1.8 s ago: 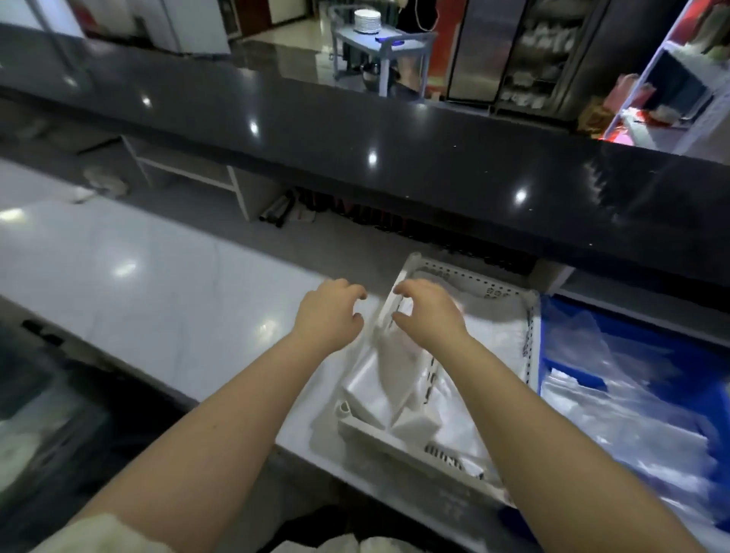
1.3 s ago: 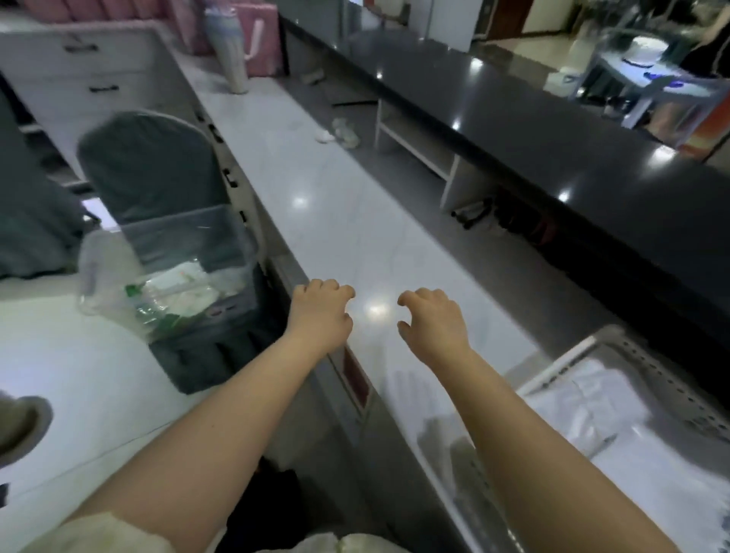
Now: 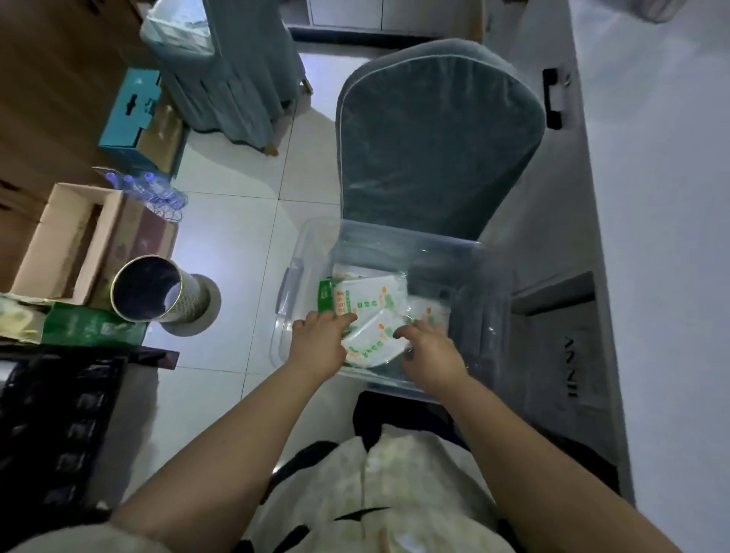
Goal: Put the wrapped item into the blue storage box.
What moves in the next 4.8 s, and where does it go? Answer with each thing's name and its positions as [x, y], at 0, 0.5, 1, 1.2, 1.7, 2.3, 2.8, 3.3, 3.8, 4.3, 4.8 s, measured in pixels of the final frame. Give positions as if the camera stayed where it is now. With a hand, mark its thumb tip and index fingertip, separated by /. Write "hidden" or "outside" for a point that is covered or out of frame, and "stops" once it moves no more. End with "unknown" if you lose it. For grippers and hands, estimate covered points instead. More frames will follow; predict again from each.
green and white plastic packets: [370, 317] [370, 317] [369, 305] [369, 294] [375, 318] [378, 238] [391, 288] [449, 534] outside hidden hidden
left hand: [342, 341]/[353, 312] [354, 334]/[364, 312] [372, 314]/[375, 307] [371, 293]/[375, 283] [376, 313]/[371, 295] [370, 244]/[374, 222] [382, 282]/[402, 269] [446, 522]/[487, 535] outside unknown
right hand: [406, 358]/[396, 333] [406, 305]/[409, 289] [399, 281]/[394, 265] [390, 285]/[393, 265] [395, 311]/[394, 301] [407, 242]/[407, 224] [418, 317]/[430, 299] outside unknown

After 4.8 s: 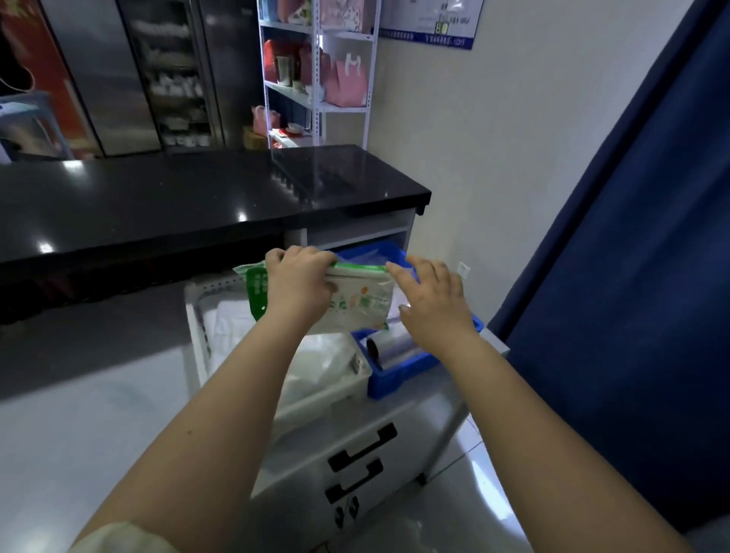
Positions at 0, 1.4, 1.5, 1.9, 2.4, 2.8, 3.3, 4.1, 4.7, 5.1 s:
green and white plastic packets: [333, 294] [389, 180] [386, 182] [381, 182] [380, 186] [392, 186] [412, 211] [386, 223] [380, 222] [383, 214]
crumpled clear plastic bag bundle: hidden [344, 285] [344, 282] [340, 288] [343, 287] [370, 263] [409, 258] [401, 258] [391, 261] [366, 244]
left hand: [330, 279]/[336, 258] [322, 238]/[316, 222] [319, 239]/[315, 222] [313, 238]/[310, 220] [314, 240]/[311, 221] [325, 228]/[322, 209] [379, 235]/[376, 221] [364, 241]/[358, 232] [337, 267]/[338, 235] [321, 256]/[319, 235]
right hand: [406, 302]/[394, 259] [357, 263]/[351, 260] [358, 263]/[351, 258] [359, 287]/[347, 272] [360, 281]/[357, 282] [388, 263]/[375, 255] [420, 259]/[410, 254] [420, 259]/[410, 256] [413, 259]/[397, 257] [388, 248]/[377, 245]

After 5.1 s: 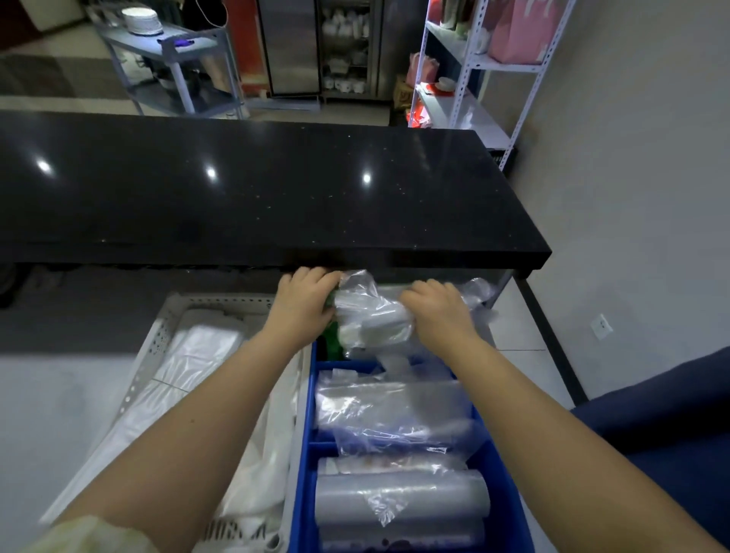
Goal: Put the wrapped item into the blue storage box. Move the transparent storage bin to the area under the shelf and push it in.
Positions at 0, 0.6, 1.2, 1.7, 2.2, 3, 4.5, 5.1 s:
crumpled clear plastic bag bundle: [397, 311] [391, 352] [388, 350] [390, 352] [365, 343] hidden hidden hidden
left hand: [328, 307]/[336, 275] [363, 347]/[374, 334] [369, 347]/[378, 336] [363, 340]/[375, 331] [294, 297]/[295, 269] unknown
right hand: [433, 325]/[417, 316] [411, 349]/[397, 322] [407, 341]/[395, 340] [412, 347]/[401, 340] [351, 304]/[340, 285] unknown

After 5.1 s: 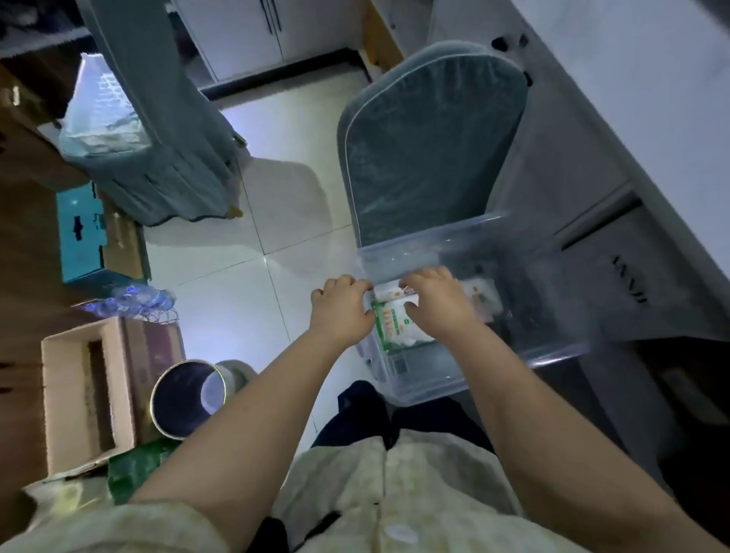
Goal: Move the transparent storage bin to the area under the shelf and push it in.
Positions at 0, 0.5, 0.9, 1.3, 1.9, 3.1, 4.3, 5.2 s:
transparent storage bin: [468, 310] [468, 310] [468, 310] [468, 310] [457, 301] outside hidden hidden
left hand: [371, 307]/[369, 282] [413, 287]/[413, 268] [441, 259]/[452, 244] [432, 266]/[451, 257] [432, 243]/[453, 231] [611, 532]/outside unknown
right hand: [410, 301]/[402, 281] [467, 330]/[457, 307] [488, 325]/[487, 306] [449, 338]/[467, 324] [471, 367]/[498, 360] outside unknown

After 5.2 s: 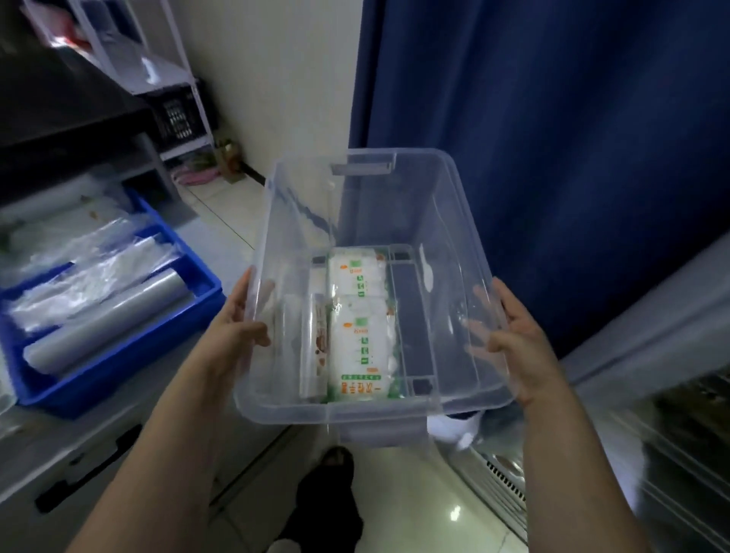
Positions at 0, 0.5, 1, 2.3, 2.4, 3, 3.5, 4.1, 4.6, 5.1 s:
transparent storage bin: [371, 294] [339, 173] [292, 130] [146, 37] [130, 37] outside outside outside outside outside
left hand: [271, 341]/[258, 269] [268, 208]/[252, 162] [252, 172]/[227, 138] [129, 72]/[98, 53] [117, 70]/[84, 52] outside outside outside outside outside
right hand: [483, 342]/[493, 282] [422, 202]/[419, 161] [356, 133]/[340, 109] [196, 44]/[173, 23] [181, 43]/[159, 29] [56, 36]/[32, 24] outside outside outside outside

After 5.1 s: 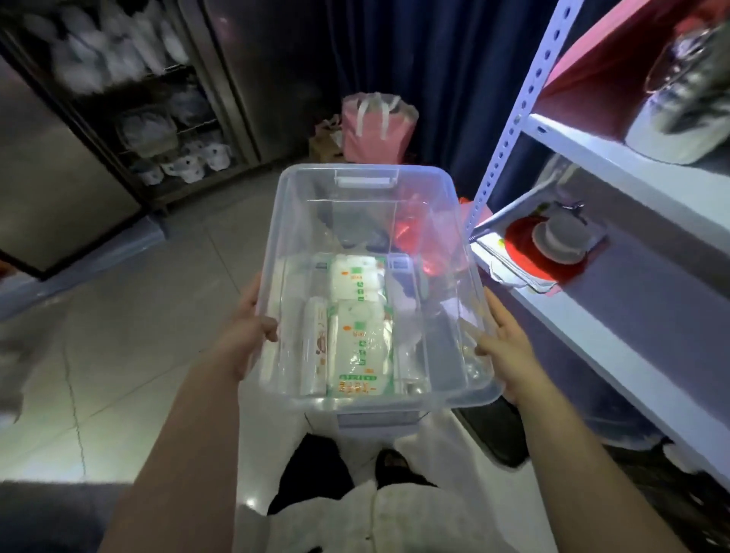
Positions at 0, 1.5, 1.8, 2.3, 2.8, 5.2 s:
transparent storage bin: [374, 291] [472, 339] [468, 329] [482, 320] stops
transparent bin lid: [605, 410] [605, 410] [605, 410] [605, 410] [605, 410] [544, 387]
left hand: [273, 338]/[279, 268] [403, 325]/[412, 319] [403, 313]/[417, 303] [428, 303]/[437, 292] [498, 342]/[508, 333] [490, 360]/[483, 346]
right hand: [473, 349]/[479, 291] [500, 397]/[504, 391] [476, 388]/[478, 391] [491, 377]/[500, 377] [530, 436]/[536, 438] [572, 466]/[581, 455]

